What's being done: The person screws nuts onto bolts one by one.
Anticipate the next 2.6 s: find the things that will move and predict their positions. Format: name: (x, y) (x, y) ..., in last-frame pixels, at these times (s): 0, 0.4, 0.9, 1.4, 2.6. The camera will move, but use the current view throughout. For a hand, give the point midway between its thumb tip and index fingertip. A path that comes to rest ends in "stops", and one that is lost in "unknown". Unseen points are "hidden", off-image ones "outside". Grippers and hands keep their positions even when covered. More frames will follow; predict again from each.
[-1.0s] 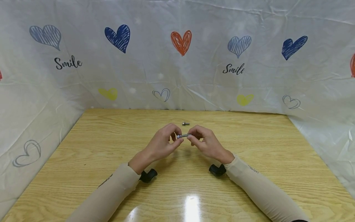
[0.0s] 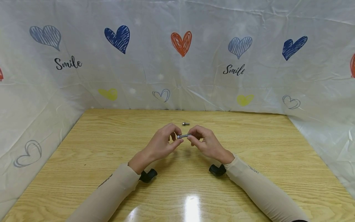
long silver bolt: (185, 136) (185, 136) (186, 136) (188, 132) (188, 129)
silver hex nut: (179, 137) (179, 136) (180, 137) (183, 133) (184, 129)
left hand: (171, 137) (171, 137) (171, 138) (173, 134) (173, 129)
right hand: (178, 136) (178, 136) (179, 136) (180, 132) (180, 129)

